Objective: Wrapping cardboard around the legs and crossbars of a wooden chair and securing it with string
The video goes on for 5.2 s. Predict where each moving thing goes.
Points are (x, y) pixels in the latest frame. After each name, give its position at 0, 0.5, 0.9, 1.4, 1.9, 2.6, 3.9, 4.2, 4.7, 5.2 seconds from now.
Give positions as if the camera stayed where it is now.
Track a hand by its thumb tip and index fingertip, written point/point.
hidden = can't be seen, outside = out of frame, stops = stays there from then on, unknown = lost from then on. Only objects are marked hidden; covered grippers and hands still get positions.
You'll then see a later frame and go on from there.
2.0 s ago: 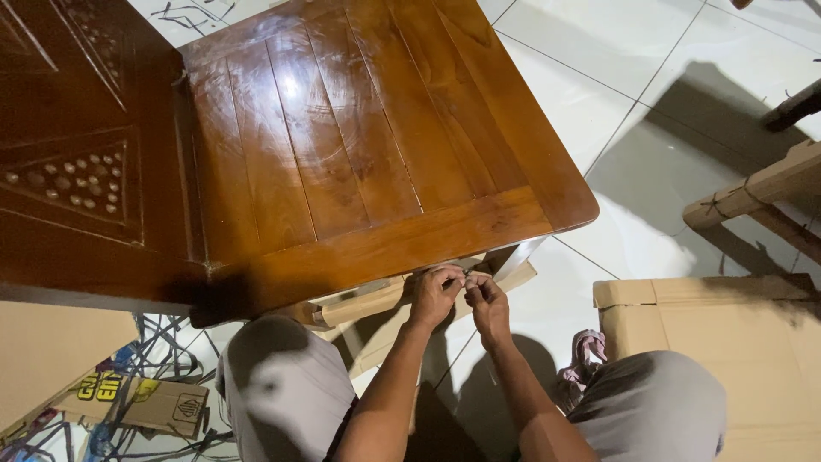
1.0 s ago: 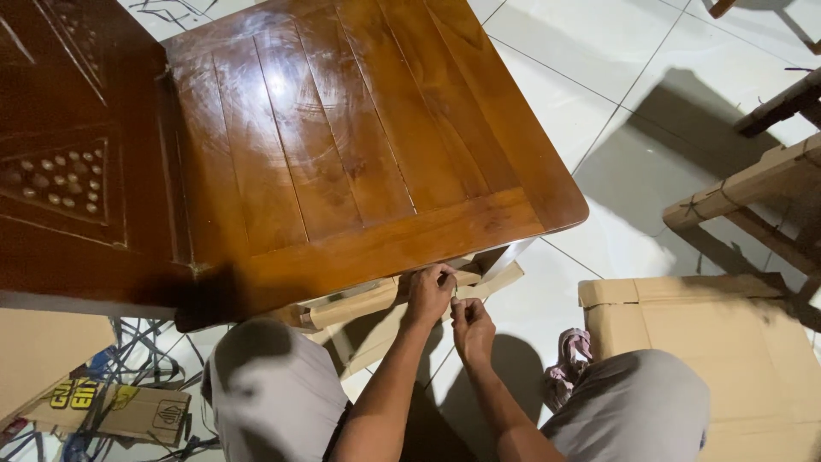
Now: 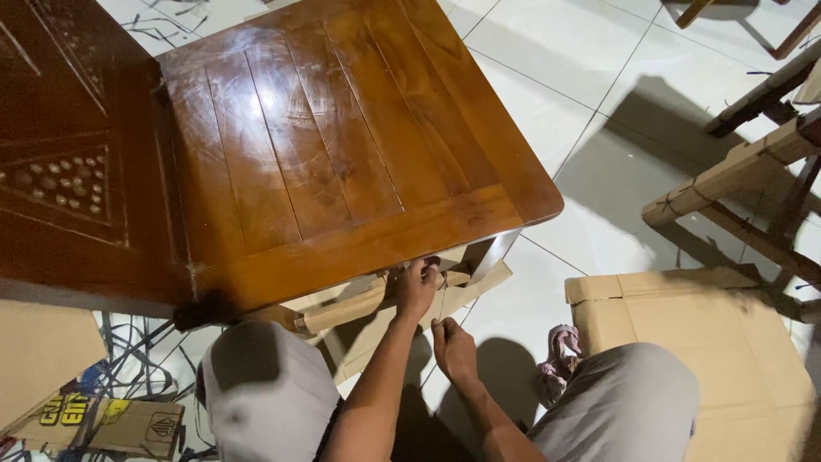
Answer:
black plastic string: hidden hidden (364, 357) (313, 396) (321, 401) (310, 376) (409, 361) (423, 358) (430, 358) (423, 356)
left hand: (433, 267)/(430, 269) (380, 290)/(382, 277) (346, 343)/(342, 347) (306, 404)/(302, 400) (292, 405)/(286, 398) (300, 383)/(299, 377) (408, 346)/(409, 348) (424, 344)/(422, 345) (430, 353)/(427, 351) (371, 313)/(367, 297)
right hand: (436, 323)/(440, 340) (416, 345)/(420, 345) (373, 364)/(378, 364) (337, 388)/(341, 382) (352, 384)/(355, 380) (325, 377)/(327, 378) (410, 366)/(414, 367) (424, 370)/(427, 377) (425, 365)/(425, 368) (421, 366)/(421, 372)

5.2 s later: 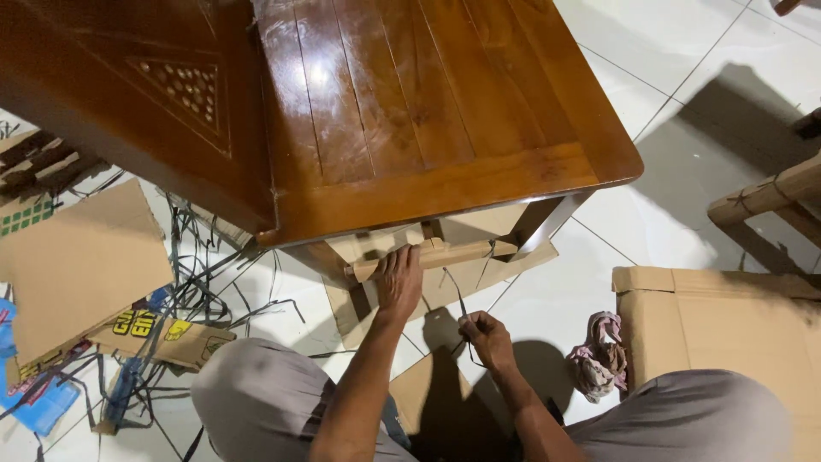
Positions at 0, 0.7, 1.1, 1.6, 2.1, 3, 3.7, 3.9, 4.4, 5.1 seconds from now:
black plastic string: (463, 312) (459, 308) (450, 303) (448, 273) (449, 257) (455, 267) (454, 264) (459, 266) (457, 268) (500, 265)
left hand: (417, 265)/(416, 248) (410, 262)/(408, 250) (414, 265)/(414, 243) (429, 268)/(427, 236) (446, 253)/(447, 228) (453, 243)/(451, 239) (452, 241)/(443, 256) (452, 239)/(442, 254) (451, 238)/(448, 248) (503, 268)/(495, 264)
right hand: (460, 321)/(460, 327) (457, 319)/(456, 322) (451, 312)/(448, 311) (451, 268)/(449, 258) (452, 257)/(452, 261) (452, 257)/(451, 265) (462, 276)/(452, 276) (465, 281)/(462, 286) (465, 284)/(466, 290) (519, 254)/(516, 253)

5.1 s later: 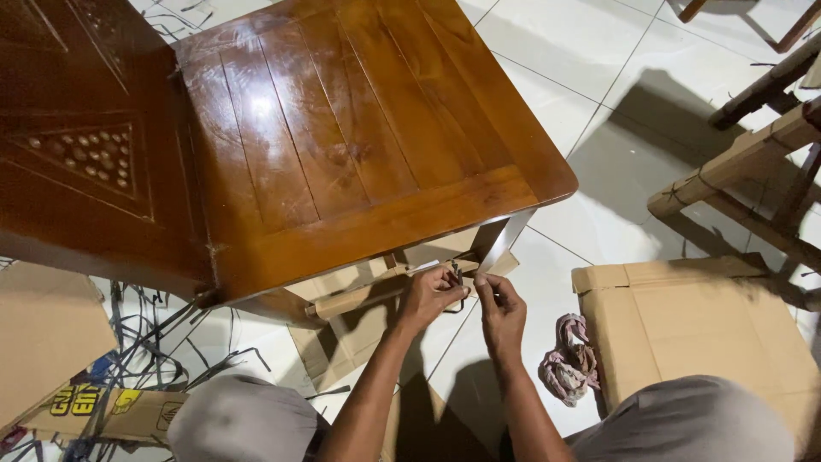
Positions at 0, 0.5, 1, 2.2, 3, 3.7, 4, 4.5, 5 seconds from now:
black plastic string: (462, 290) (469, 311) (468, 302) (469, 305) (463, 308) stops
left hand: (467, 292)/(458, 288) (477, 316)/(470, 312) (472, 303)/(467, 301) (469, 297)/(469, 294) (459, 299)/(462, 288) (456, 294)/(454, 281) (456, 295)/(454, 281) (457, 296)/(459, 286) (464, 297)/(459, 283)
right hand: (478, 279)/(475, 277) (475, 294)/(468, 295) (478, 296)/(473, 300) (477, 298)/(471, 305) (473, 300)/(467, 302) (464, 302)/(459, 308) stops

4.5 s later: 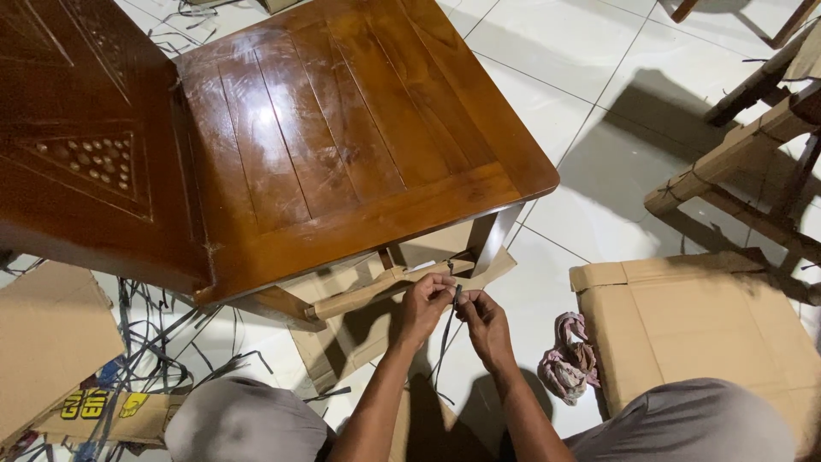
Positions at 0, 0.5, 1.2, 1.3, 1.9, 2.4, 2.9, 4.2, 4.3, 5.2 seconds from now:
left hand: (452, 293)/(454, 283) (460, 295)/(455, 281) (455, 298)/(456, 294) (454, 297)/(456, 295) (463, 296)/(463, 292) (452, 292)/(456, 291) (457, 297)/(458, 293) (452, 297)/(454, 295) (452, 298)/(454, 296) (460, 300)/(459, 300)
right hand: (460, 299)/(456, 304) (459, 301)/(456, 307) (463, 298)/(459, 302) (462, 297)/(458, 301) (466, 296)/(462, 302) (465, 298)/(459, 301) (464, 298)/(460, 300) (465, 296)/(461, 297) (465, 295)/(462, 297) (478, 302)/(475, 305)

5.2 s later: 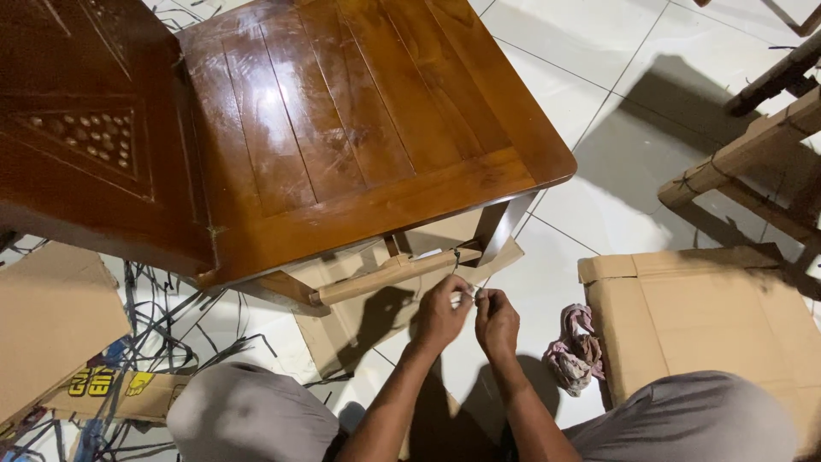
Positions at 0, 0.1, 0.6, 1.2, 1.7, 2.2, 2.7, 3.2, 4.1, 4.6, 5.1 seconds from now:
black plastic string: (471, 295) (460, 295) (395, 295) (385, 298) (420, 306) (434, 294) (420, 290) (416, 273) stops
thin black string strand: hidden (481, 297) (483, 332) (487, 336) (480, 320) stops
left hand: (465, 293)/(465, 292) (447, 280)/(450, 282) (356, 250)/(354, 253) (330, 263)/(329, 264) (400, 264)/(398, 265) (418, 264)/(419, 253) (417, 272)/(415, 262) (412, 273)/(414, 262) (415, 261)/(413, 252) (412, 256)/(414, 251) (414, 255)/(412, 262)
right hand: (483, 295)/(480, 298) (486, 302)/(482, 304) (502, 337)/(509, 343) (509, 332)/(512, 335) (426, 311)/(427, 303) (447, 311)/(448, 318) (429, 298)/(419, 300) (423, 270)/(423, 271) (423, 276)/(419, 274) (425, 285)/(418, 290) (422, 281)/(425, 279)

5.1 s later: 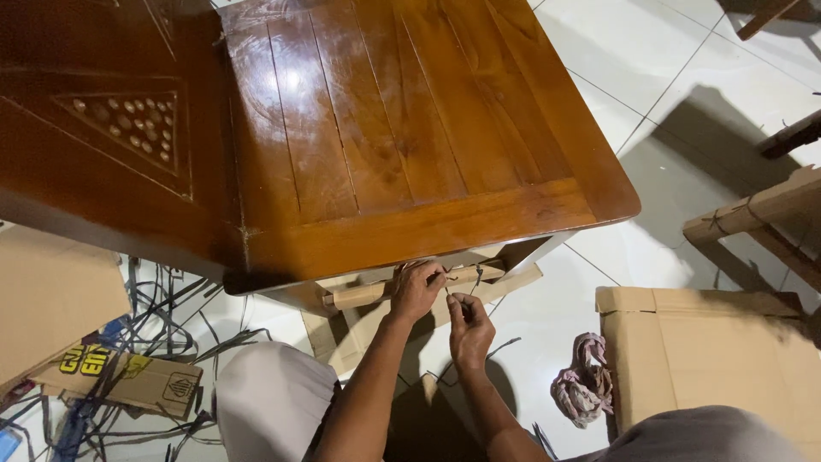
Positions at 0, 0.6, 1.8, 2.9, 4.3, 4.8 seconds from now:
black plastic string: (446, 286) (447, 279) (431, 272) (467, 317) (439, 288) (445, 288)
left hand: (445, 274)/(442, 280) (442, 273)/(440, 280) (416, 248)/(413, 252) (471, 291)/(472, 291) (437, 282)/(435, 267) (440, 261)/(435, 267)
right hand: (451, 301)/(453, 299) (451, 285)/(448, 289) (442, 389)/(447, 390) (469, 313)/(468, 318) (440, 290)/(439, 289) (445, 289)/(442, 280)

